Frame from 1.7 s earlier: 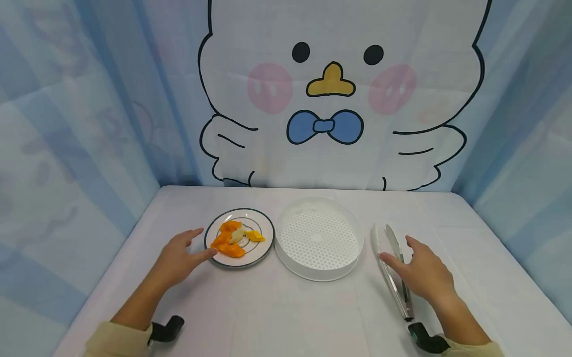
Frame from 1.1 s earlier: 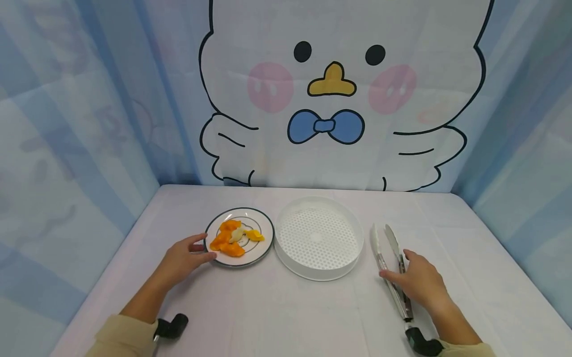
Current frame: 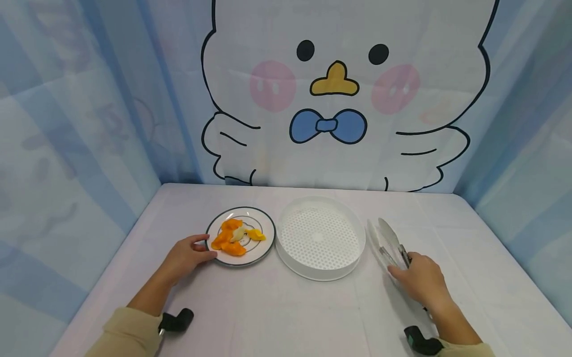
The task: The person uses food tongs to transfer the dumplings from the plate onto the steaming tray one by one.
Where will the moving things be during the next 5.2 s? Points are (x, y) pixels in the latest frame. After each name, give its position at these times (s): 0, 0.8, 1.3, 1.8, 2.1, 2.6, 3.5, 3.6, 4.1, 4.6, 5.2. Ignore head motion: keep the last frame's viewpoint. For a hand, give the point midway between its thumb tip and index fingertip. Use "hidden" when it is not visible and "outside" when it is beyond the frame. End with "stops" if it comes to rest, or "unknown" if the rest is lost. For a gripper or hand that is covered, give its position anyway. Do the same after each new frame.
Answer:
metal food tongs: (396, 261) (354, 235) (320, 233) (297, 236) (287, 238) (281, 238) (296, 229) (302, 229) (326, 222) (347, 225) (359, 226)
yellow dumpling: (256, 235) (256, 235) (256, 235) (256, 235) (256, 235) (256, 234) (258, 220) (263, 219) (289, 210) (312, 211) (328, 211)
right hand: (398, 261) (363, 240) (327, 237) (306, 239) (298, 241) (293, 242) (303, 232) (308, 232) (333, 227) (353, 230) (366, 232)

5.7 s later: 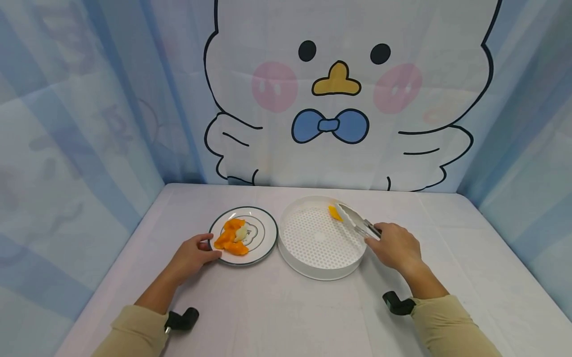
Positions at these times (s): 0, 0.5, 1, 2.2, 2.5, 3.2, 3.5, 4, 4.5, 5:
metal food tongs: (363, 227) (355, 222) (312, 229) (265, 247) (268, 247) (270, 248) (271, 247) (273, 244) (282, 236) (314, 226)
pale green dumpling: (241, 233) (241, 233) (241, 233) (241, 233) (241, 233) (241, 233) (243, 233) (244, 235) (253, 223) (282, 210)
right hand: (372, 233) (360, 229) (317, 235) (272, 253) (275, 253) (278, 254) (278, 254) (279, 249) (289, 241) (318, 232)

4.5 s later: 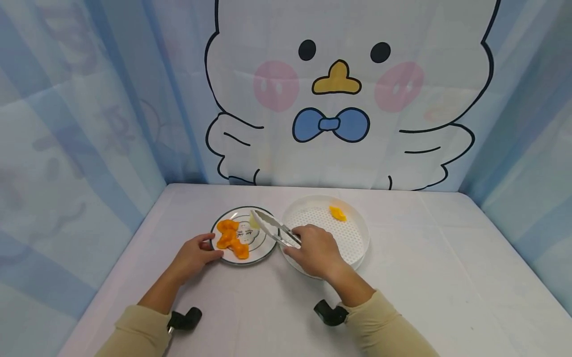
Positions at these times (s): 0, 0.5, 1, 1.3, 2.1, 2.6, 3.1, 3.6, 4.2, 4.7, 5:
metal food tongs: (283, 235) (315, 224) (350, 225) (362, 228) (381, 238) (365, 235) (319, 243) (287, 256) (272, 263) stops
pale green dumpling: (254, 222) (283, 209) (320, 210) (332, 215) (343, 224) stops
right hand: (290, 240) (319, 231) (354, 233) (368, 237) (386, 244) (369, 241) (326, 247) (295, 262) (281, 269) (278, 270) (280, 265)

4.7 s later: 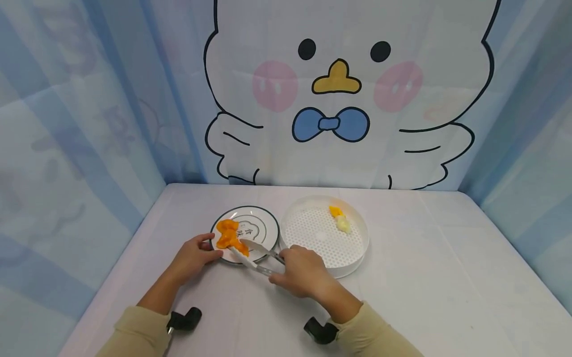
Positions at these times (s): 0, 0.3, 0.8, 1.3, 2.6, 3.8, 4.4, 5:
metal food tongs: (270, 262) (272, 259) (292, 236) (332, 222) (345, 225) (324, 226) (298, 229) (273, 228)
orange dumpling: (242, 248) (243, 243) (260, 211) (303, 199) (325, 209) stops
right hand: (278, 270) (280, 265) (301, 244) (338, 230) (351, 233) (329, 230) (305, 233) (285, 229)

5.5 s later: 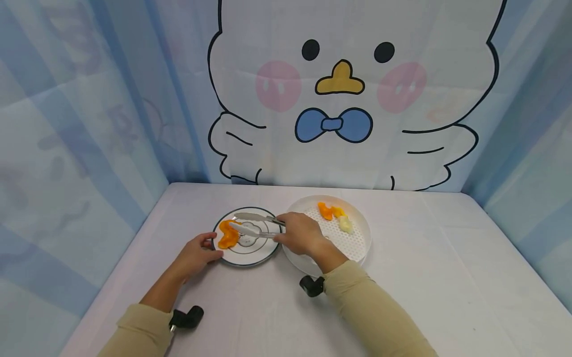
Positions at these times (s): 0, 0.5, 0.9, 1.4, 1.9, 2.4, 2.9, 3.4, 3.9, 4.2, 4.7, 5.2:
metal food tongs: (269, 227) (264, 227) (263, 226) (274, 214) (320, 209) (344, 218) (344, 220) (345, 219) (326, 219) (306, 228) (280, 238) (269, 241)
orange dumpling: (228, 225) (228, 225) (227, 223) (235, 209) (278, 200) (306, 207) (308, 210) stops
right hand: (277, 228) (272, 227) (269, 226) (284, 217) (329, 214) (353, 223) (352, 224) (353, 222) (334, 223) (314, 231) (291, 240) (277, 242)

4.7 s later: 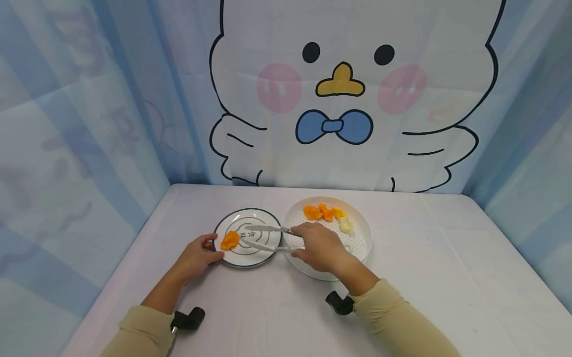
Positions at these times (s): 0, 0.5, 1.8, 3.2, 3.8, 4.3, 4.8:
metal food tongs: (281, 239) (270, 242) (266, 240) (330, 224) (354, 232) (362, 236) (369, 237)
orange dumpling: (231, 241) (231, 241) (229, 241) (288, 215) (311, 220) (320, 223) (328, 225)
right hand: (292, 241) (278, 242) (276, 240) (341, 229) (362, 236) (371, 241) (378, 240)

